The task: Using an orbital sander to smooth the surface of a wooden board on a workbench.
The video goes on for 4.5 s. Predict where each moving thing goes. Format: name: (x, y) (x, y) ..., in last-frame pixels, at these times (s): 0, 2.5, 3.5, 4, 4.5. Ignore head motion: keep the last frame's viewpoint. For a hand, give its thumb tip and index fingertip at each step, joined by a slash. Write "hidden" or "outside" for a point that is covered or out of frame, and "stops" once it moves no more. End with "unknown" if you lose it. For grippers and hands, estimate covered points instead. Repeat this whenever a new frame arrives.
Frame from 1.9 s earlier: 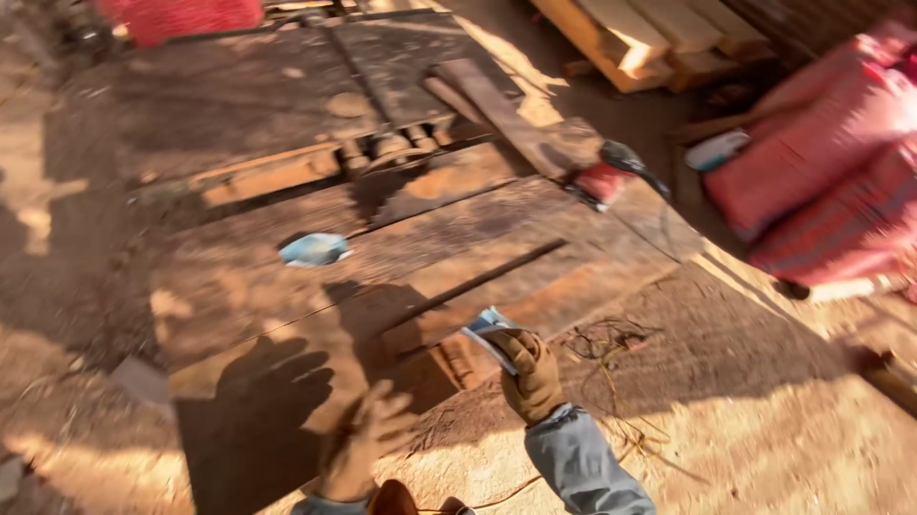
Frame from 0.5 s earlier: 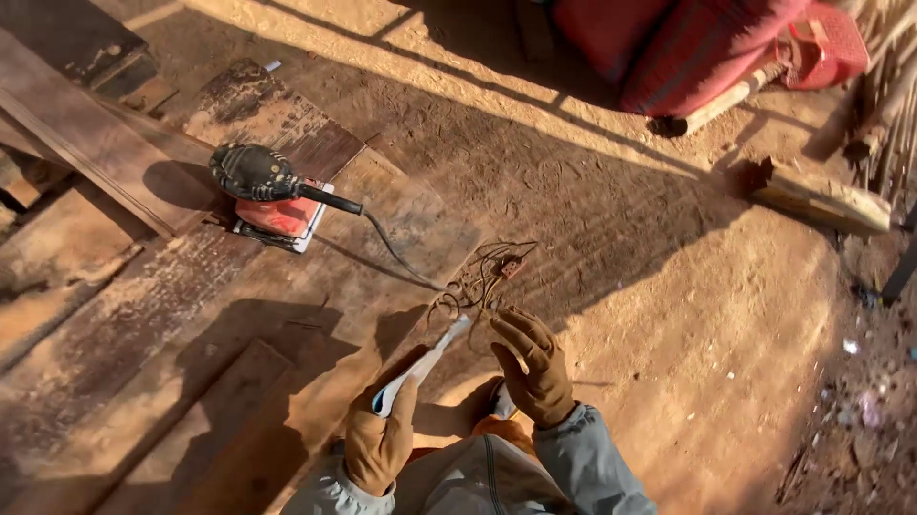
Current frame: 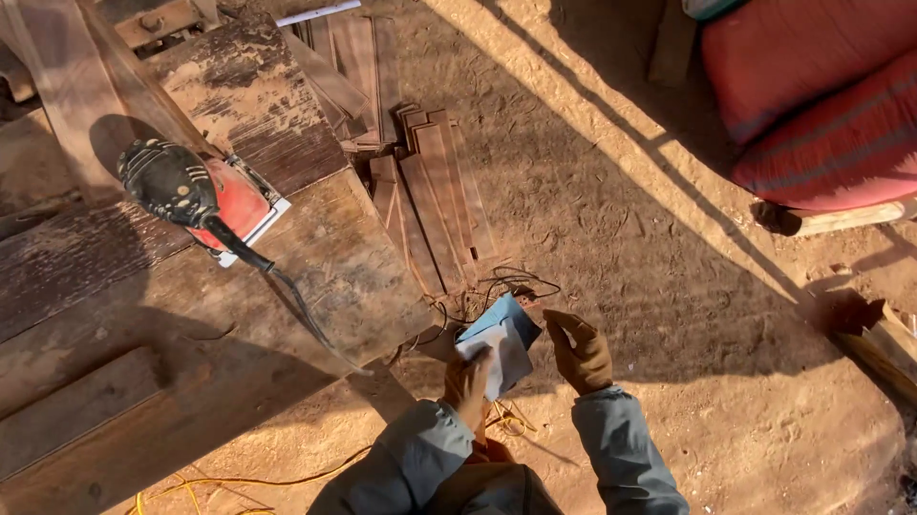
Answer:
blue and white sandpaper sheets: (497, 343) outside outside outside outside
red and black orbital sander: (203, 197) (203, 197) (203, 197) (283, 74) outside
left hand: (484, 362)/(488, 351) outside outside outside outside

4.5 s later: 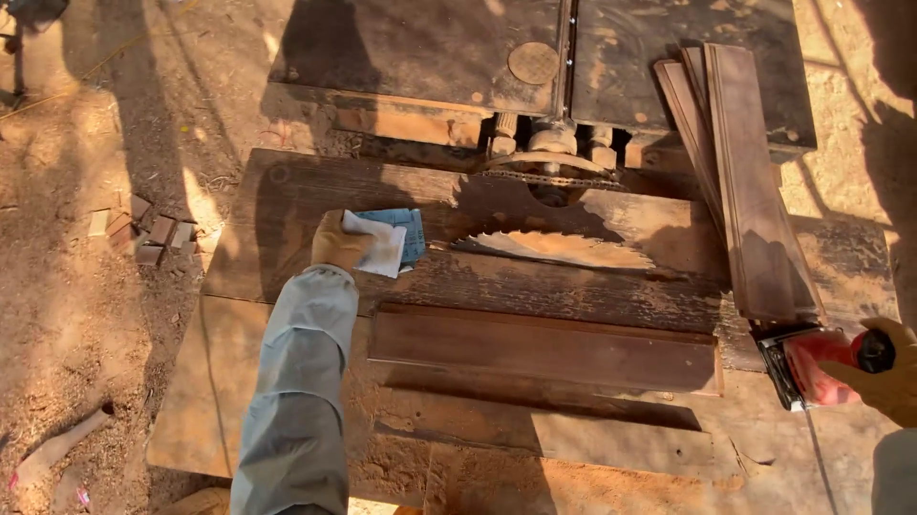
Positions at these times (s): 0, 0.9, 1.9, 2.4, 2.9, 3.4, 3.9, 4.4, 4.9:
red and black orbital sander: (822, 362) (874, 435) (783, 404) (770, 397) (763, 391) (735, 389) (665, 373) (590, 362) (579, 359)
reddish-brown wooden board: (545, 349) (636, 407) (620, 421) (625, 424) (625, 417) (594, 408) (558, 398) (573, 402) (602, 404)
left hand: (373, 228)/(360, 211) (500, 361)/(485, 324) (509, 368)/(486, 322) (515, 373)/(484, 320) (525, 396)/(495, 326) (522, 399)/(495, 328) (516, 395)/(491, 325) (506, 392)/(481, 320) (504, 393)/(481, 324)
right hand: (840, 350)/(885, 314) (889, 465)/outside (794, 434)/(865, 387) (781, 419)/(834, 364) (773, 410)/(817, 357) (743, 406)/(785, 352) (670, 395)/(702, 335) (591, 378)/(620, 319) (575, 348)/(613, 306)

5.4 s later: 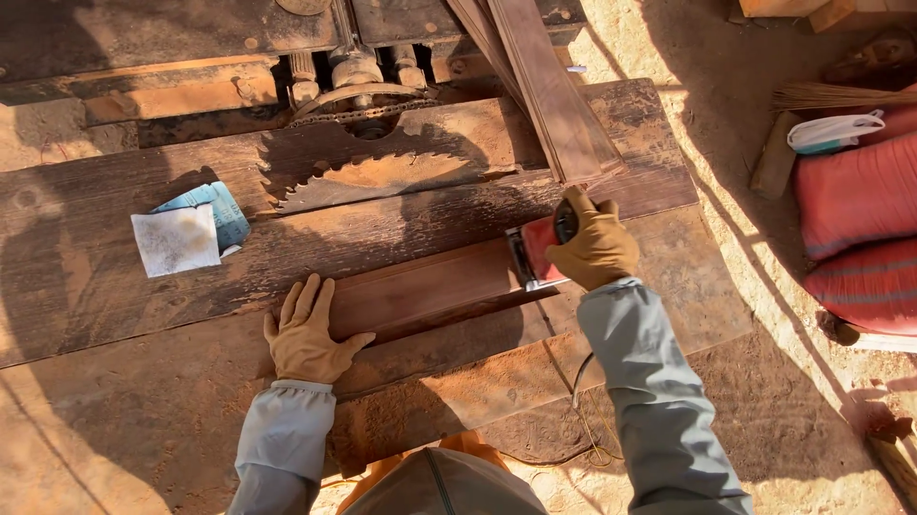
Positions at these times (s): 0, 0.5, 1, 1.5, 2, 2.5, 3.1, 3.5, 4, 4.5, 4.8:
red and black orbital sander: (546, 246) (596, 231) (574, 241) (536, 251) (480, 261) (425, 276) (545, 255) (587, 245) (537, 256) (442, 287) (413, 299)
left hand: (373, 337)/(326, 279) (377, 299)/(341, 267) (402, 294)/(389, 271) (391, 296)/(383, 268) (378, 304)/(366, 276) (375, 306)/(357, 272) (376, 307)/(357, 280) (380, 308)/(359, 280) (379, 308)/(359, 280) (348, 317)/(327, 279) (295, 331)/(265, 313)
right hand: (560, 256)/(565, 192) (598, 235)/(613, 182) (580, 246)/(595, 190) (544, 257)/(558, 199) (490, 272)/(500, 210) (421, 261)/(439, 217) (555, 265)/(564, 204) (589, 248)/(607, 194) (543, 263)/(556, 202) (451, 294)/(457, 229) (423, 307)/(430, 241)

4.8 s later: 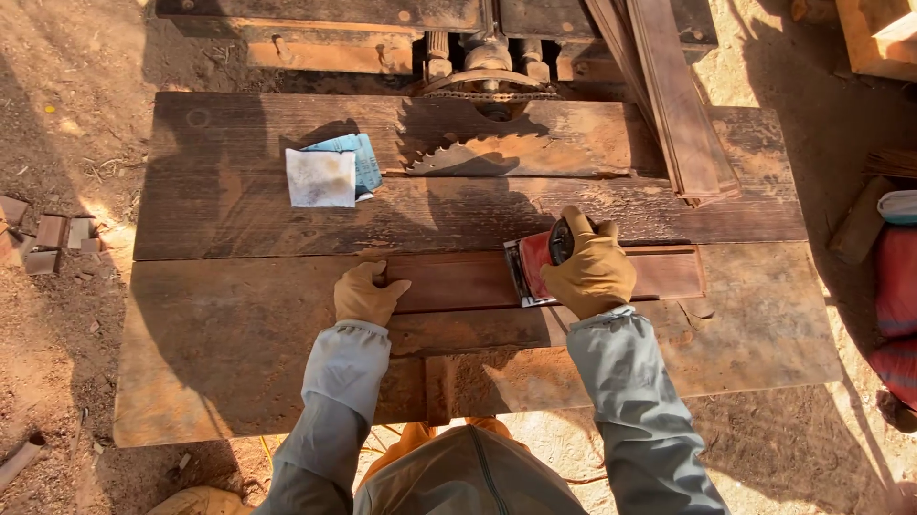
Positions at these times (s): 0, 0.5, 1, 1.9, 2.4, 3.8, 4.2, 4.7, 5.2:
red and black orbital sander: (540, 263) (462, 266) (495, 262) (687, 244) (683, 242) (460, 258) (585, 250) (690, 248) (687, 246)
left hand: (403, 283)/(377, 263) (406, 283)/(383, 266) (399, 287)/(377, 266) (401, 286)/(383, 272) (399, 285)/(381, 270) (402, 280)/(383, 260) (405, 278)/(385, 261) (410, 284)/(391, 271) (414, 285)/(394, 269)
right hand: (551, 271)/(564, 212) (454, 245)/(480, 204) (491, 247)/(516, 205) (689, 248)/(714, 199) (683, 247)/(711, 199) (459, 241)/(480, 194) (594, 265)/(609, 205) (694, 252)/(726, 201) (690, 251)/(724, 197)

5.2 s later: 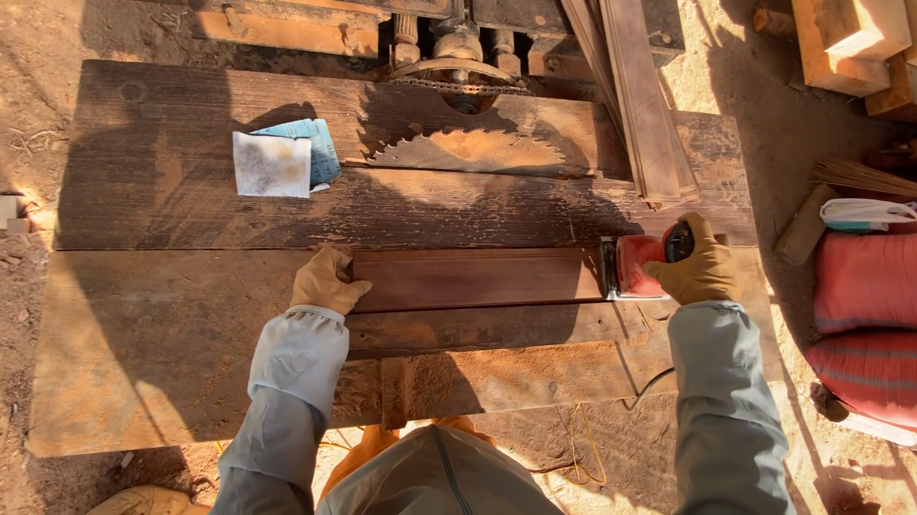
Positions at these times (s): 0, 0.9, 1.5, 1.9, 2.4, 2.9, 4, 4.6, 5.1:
red and black orbital sander: (643, 263) (449, 268) (460, 263) (596, 265) (662, 258) (600, 258) (452, 262) (644, 262) (676, 259)
right hand: (646, 269)/(682, 218) (459, 279)/(475, 212) (461, 250)/(484, 203) (608, 278)/(628, 225) (660, 261)/(694, 218) (604, 265)/(632, 214) (447, 247)/(471, 201) (648, 269)/(676, 221) (677, 264)/(713, 219)

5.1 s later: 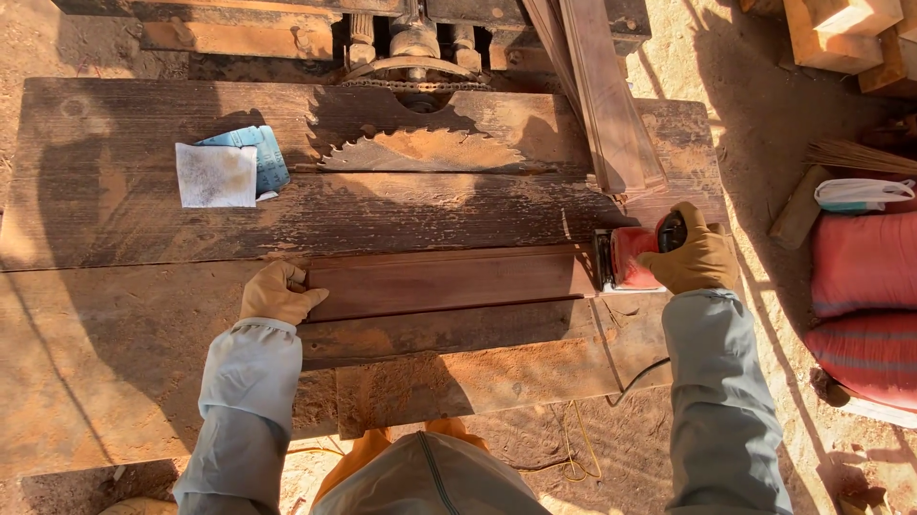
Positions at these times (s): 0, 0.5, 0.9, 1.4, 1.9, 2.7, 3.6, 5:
red and black orbital sander: (639, 253) (544, 258) (447, 266) (360, 271) (472, 265) (639, 250) (447, 268) (623, 259)
right hand: (640, 258)/(675, 210) (550, 264)/(575, 202) (461, 279)/(474, 210) (353, 256)/(379, 205) (472, 269)/(498, 213) (638, 254)/(673, 206) (461, 282)/(473, 214) (624, 263)/(652, 213)

